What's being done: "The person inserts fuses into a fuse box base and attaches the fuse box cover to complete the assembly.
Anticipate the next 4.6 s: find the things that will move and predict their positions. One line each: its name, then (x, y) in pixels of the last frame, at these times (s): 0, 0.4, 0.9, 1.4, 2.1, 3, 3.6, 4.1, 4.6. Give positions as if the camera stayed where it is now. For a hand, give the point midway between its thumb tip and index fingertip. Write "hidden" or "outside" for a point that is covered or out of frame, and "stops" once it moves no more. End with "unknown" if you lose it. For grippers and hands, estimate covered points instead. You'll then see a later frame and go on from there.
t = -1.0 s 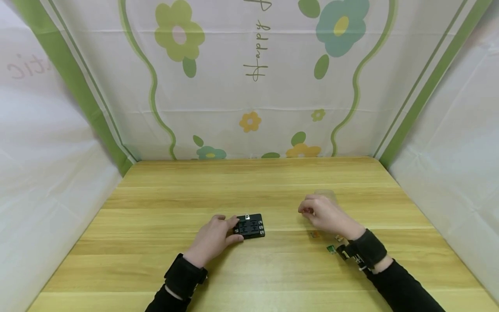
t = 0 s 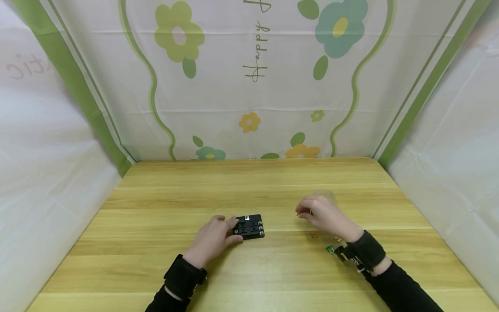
brown-orange blade fuse: (298, 214) (297, 215) (295, 215) (292, 213) (284, 212) (275, 209) (262, 208) (257, 209) (251, 214)
right hand: (298, 217) (298, 218) (296, 219) (292, 214) (284, 214) (275, 209) (262, 208) (256, 210) (250, 214)

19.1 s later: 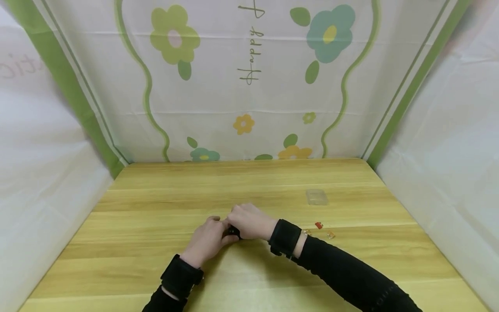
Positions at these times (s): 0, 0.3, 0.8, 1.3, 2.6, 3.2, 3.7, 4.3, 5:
right hand: (235, 232) (235, 231) (237, 230) (235, 231) (242, 220) (251, 213) (271, 206) (299, 205) (308, 211)

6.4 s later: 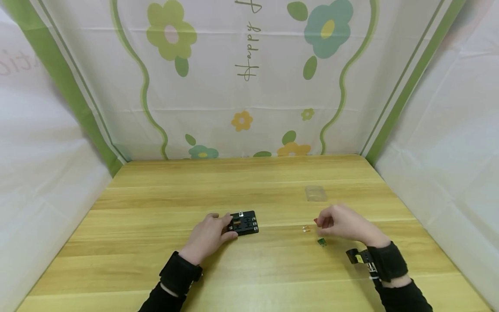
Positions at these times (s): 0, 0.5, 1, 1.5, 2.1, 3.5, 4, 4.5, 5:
right hand: (319, 233) (320, 239) (320, 241) (322, 243) (321, 243) (323, 244) (322, 245) (321, 242) (319, 236)

